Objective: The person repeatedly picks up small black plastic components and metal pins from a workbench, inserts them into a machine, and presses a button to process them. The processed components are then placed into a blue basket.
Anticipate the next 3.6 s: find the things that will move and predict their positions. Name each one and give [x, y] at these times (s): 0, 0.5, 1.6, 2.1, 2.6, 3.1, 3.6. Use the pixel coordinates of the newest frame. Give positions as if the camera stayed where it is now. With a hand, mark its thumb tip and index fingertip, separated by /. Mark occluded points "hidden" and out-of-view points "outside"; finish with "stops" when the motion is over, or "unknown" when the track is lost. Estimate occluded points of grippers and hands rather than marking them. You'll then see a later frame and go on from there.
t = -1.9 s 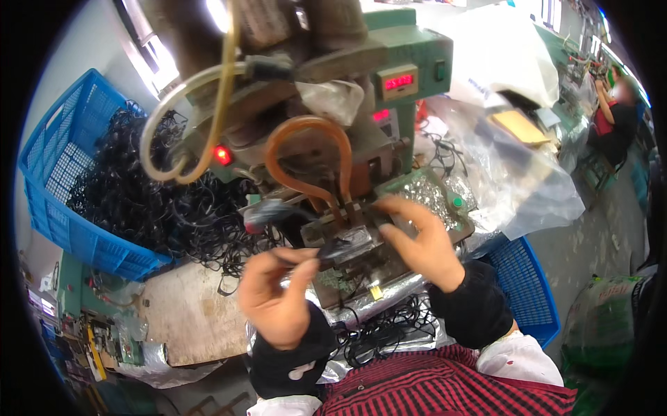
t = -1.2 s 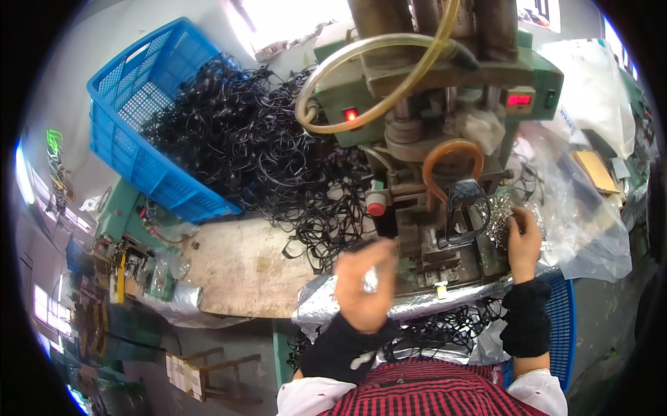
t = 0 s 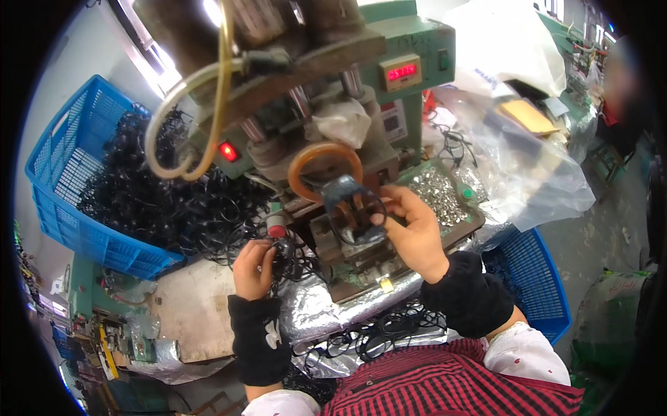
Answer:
black plastic eyeglass frame: hidden hidden hidden [211, 278] [345, 204] [374, 200] [374, 200]
left hand: [272, 249]/[271, 250] [227, 195]/[241, 209] [219, 236]/[233, 248] [221, 284]/[216, 283] [358, 234]/[347, 228] [311, 279]/[306, 277] [204, 225]/[200, 230]
right hand: [376, 218]/[377, 192] [373, 241]/[373, 197] [447, 220]/[441, 215] [471, 230]/[473, 219] [435, 188]/[438, 186] [451, 199]/[450, 194] [437, 203]/[435, 197]

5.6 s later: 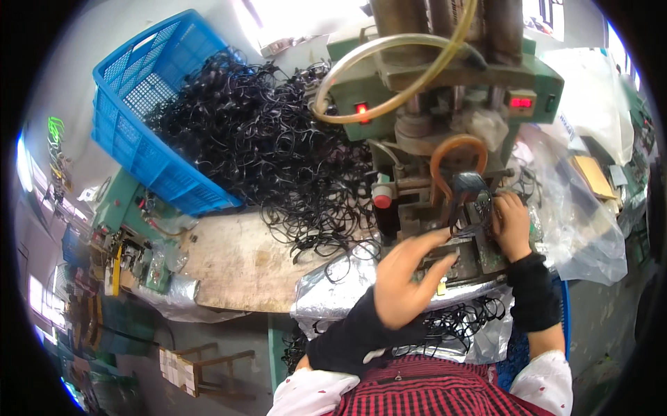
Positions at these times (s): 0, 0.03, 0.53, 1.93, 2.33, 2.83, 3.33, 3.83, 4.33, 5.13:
black plastic eyeglass frame: hidden hidden hidden [302, 214] [463, 202] [468, 204] [468, 204] [468, 204] [462, 223] hidden
black plastic eyeglass frame: hidden hidden hidden hidden hidden hidden [332, 190] [304, 187] [341, 193] [460, 202]
left hand: [426, 253]/[424, 244] [412, 258]/[408, 250] [338, 195]/[333, 193] [295, 218]/[293, 216] [450, 232]/[442, 223] [446, 252]/[438, 248] [324, 194]/[325, 193] [301, 190]/[301, 196] [344, 213]/[337, 203] [449, 237]/[443, 225]
right hand: [502, 210]/[502, 204] [506, 207]/[506, 203] [501, 222]/[502, 217] [521, 255]/[527, 242] [501, 227]/[506, 228] [510, 217]/[511, 213] [505, 223]/[506, 218] [492, 233]/[491, 223] [453, 222]/[459, 197] [494, 224]/[497, 219]

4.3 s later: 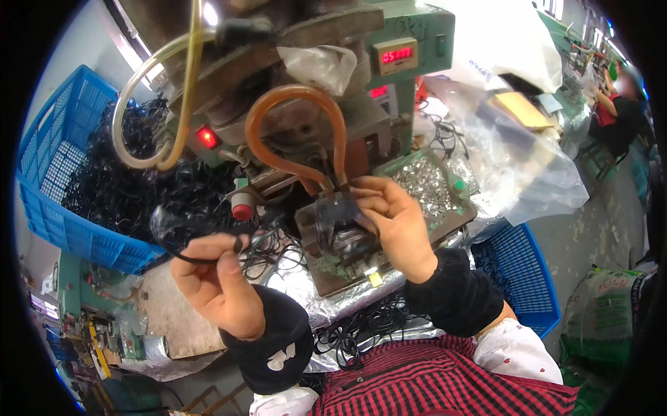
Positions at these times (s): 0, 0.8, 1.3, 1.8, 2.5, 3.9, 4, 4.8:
black plastic eyeglass frame: [203, 234] [337, 197] [347, 199] [347, 199] [354, 241] hidden hidden hidden
black plastic eyeglass frame: hidden hidden hidden hidden [195, 240] [340, 201] stops
left hand: [223, 247]/[212, 240] [345, 236]/[332, 226] [175, 293]/[169, 287] [231, 244]/[229, 242] [222, 262]/[210, 253] [204, 284]/[203, 277] [246, 263]/[242, 260] [254, 262]/[251, 262]
right hand: [354, 213]/[355, 182] [413, 193]/[415, 187] [435, 182]/[431, 173] [453, 206]/[451, 199] [356, 212]/[362, 177] [437, 188]/[435, 181] [416, 184]/[413, 176] [360, 207]/[363, 181]

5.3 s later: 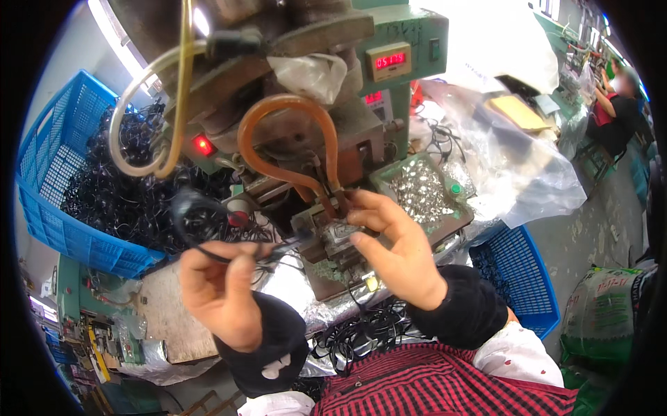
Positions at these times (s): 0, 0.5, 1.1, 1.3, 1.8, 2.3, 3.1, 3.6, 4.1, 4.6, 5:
black plastic eyeglass frame: [229, 233] [340, 202] [351, 200] [351, 200] [351, 200] [343, 221] hidden hidden hidden hidden hidden
black plastic eyeglass frame: hidden hidden hidden hidden [269, 266] [204, 224] [345, 198] [340, 205] [340, 205] [340, 205] [347, 256]
black plastic eyeglass frame: hidden hidden hidden hidden hidden hidden hidden hidden [259, 279] [267, 278] [215, 218]
left hand: [243, 253]/[233, 256] [343, 236]/[335, 224] [236, 246]/[231, 239] [277, 221]/[272, 223] [248, 248]/[252, 243] [213, 246]/[209, 231] [357, 231]/[350, 223] [240, 265]/[235, 261] [267, 269]/[253, 254] [264, 267]/[267, 263] [224, 237]/[213, 228]
right hand: [356, 236]/[355, 199] [419, 197]/[422, 191] [419, 186]/[419, 184] [410, 191]/[409, 183] [411, 215]/[404, 205] [351, 218]/[355, 179] [429, 186]/[431, 183] [420, 191]/[422, 187] [460, 212]/[457, 206] [363, 215]/[363, 192] [351, 222]/[352, 193]

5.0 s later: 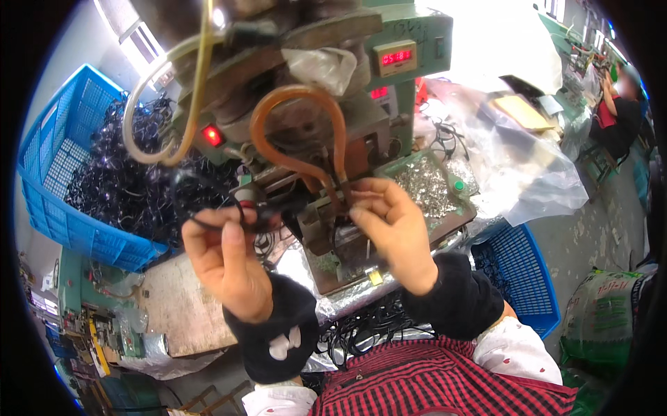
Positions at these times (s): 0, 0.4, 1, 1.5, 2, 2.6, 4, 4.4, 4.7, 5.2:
black plastic eyeglass frame: [221, 206] [340, 195] [344, 194] [344, 194] [344, 194] hidden hidden hidden hidden hidden
black plastic eyeglass frame: hidden hidden hidden hidden [249, 261] [274, 227] [359, 195] [359, 195] [330, 201] hidden
black plastic eyeglass frame: hidden hidden hidden hidden hidden hidden [269, 286] [244, 258] [221, 240] [325, 200]
left hand: [229, 226]/[219, 217] [346, 230]/[336, 222] [280, 284]/[263, 270] [256, 277]/[247, 277] [242, 258]/[242, 256] [289, 251]/[276, 247] [267, 291]/[260, 283] [248, 255]/[244, 254] [227, 253]/[220, 247] [338, 232]/[320, 226]
right hand: [354, 214]/[355, 185] [426, 191]/[428, 186] [431, 182]/[433, 179] [438, 192]/[440, 183] [369, 206]/[367, 190] [379, 221]/[372, 188] [453, 202]/[454, 195] [371, 204]/[366, 189] [362, 207]/[367, 173] [436, 200]/[439, 190]

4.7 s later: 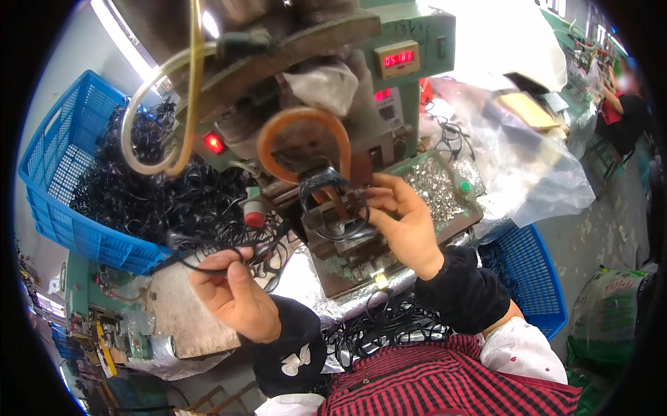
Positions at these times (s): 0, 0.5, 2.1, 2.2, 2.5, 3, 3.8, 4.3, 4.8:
black plastic eyeglass frame: [224, 250] [326, 209] [348, 203] [348, 203] [348, 203] hidden hidden hidden hidden
black plastic eyeglass frame: hidden hidden hidden hidden hidden [209, 219] [262, 241] [225, 262] [224, 226]
left hand: [231, 262]/[223, 257] [340, 241]/[322, 235] [222, 238]/[220, 237] [226, 242]/[224, 242] [219, 253]/[213, 253] [217, 229]/[215, 228] [275, 263]/[265, 262] [231, 288]/[222, 281] [247, 249]/[238, 247]
right hand: [365, 213]/[369, 178] [440, 203]/[443, 192] [409, 208]/[405, 197] [393, 207]/[389, 195] [368, 212]/[372, 183] [348, 221]/[354, 187] [433, 203]/[429, 195] [359, 219]/[361, 195] [358, 223]/[358, 208]

